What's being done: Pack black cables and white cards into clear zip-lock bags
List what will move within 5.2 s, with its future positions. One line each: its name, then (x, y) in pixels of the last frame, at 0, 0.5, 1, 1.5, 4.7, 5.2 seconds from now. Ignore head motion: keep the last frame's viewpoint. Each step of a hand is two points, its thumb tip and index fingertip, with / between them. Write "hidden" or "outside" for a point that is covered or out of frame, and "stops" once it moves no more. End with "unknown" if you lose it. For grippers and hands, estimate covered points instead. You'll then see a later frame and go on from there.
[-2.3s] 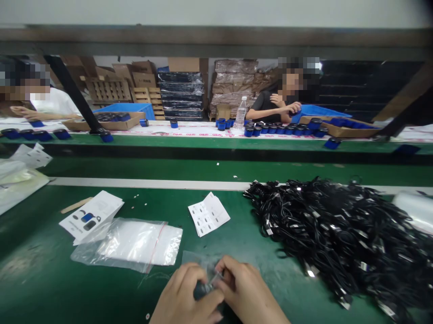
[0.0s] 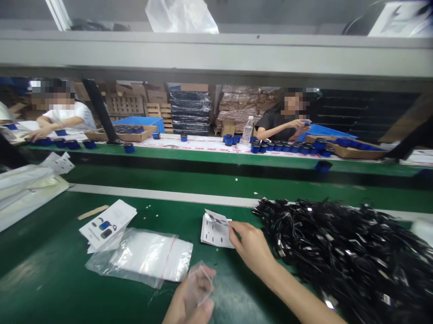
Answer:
small clear zip-lock bag: (199, 290) (209, 300) (221, 318) (224, 315) hidden hidden
white folded instruction card: (218, 221) (220, 270) (241, 278) (252, 298) hidden hidden
left hand: (207, 294)/(210, 271) (217, 305)/(221, 283) (222, 321)/(225, 292) (219, 316)/(227, 292) unknown
right hand: (231, 231)/(225, 233) (236, 304)/(223, 287) (247, 266)/(245, 277) (254, 275)/(256, 288) unknown

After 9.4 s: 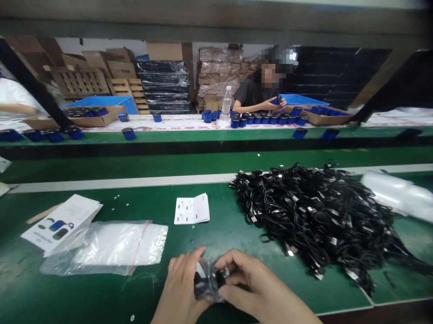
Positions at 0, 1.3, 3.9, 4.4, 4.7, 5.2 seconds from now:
small clear zip-lock bag: (207, 282) (203, 305) hidden hidden hidden hidden
white folded instruction card: (201, 280) (197, 310) hidden hidden hidden hidden
coiled black cable: (216, 280) (214, 303) hidden hidden hidden hidden
left hand: (213, 287)/(205, 250) (203, 271)/(205, 280) unknown
right hand: (223, 289)/(217, 274) (206, 316)/(214, 311) unknown

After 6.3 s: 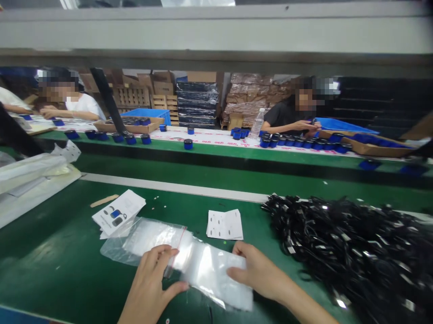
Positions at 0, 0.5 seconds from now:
stack of small clear zip-lock bags: (216, 274) (231, 285)
left hand: (178, 279)/(176, 254) (229, 287)/(225, 262)
right hand: (232, 271)/(235, 263) (249, 308)/(243, 260)

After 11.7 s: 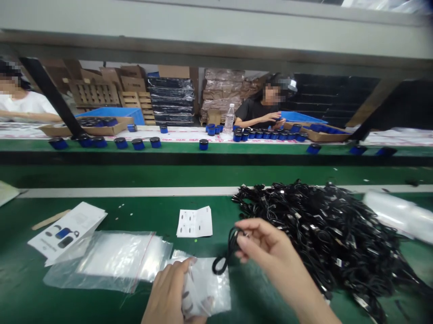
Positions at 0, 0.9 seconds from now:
coiled black cable: (228, 250) (210, 281)
right hand: (239, 231)/(236, 224) (209, 270)/(219, 279)

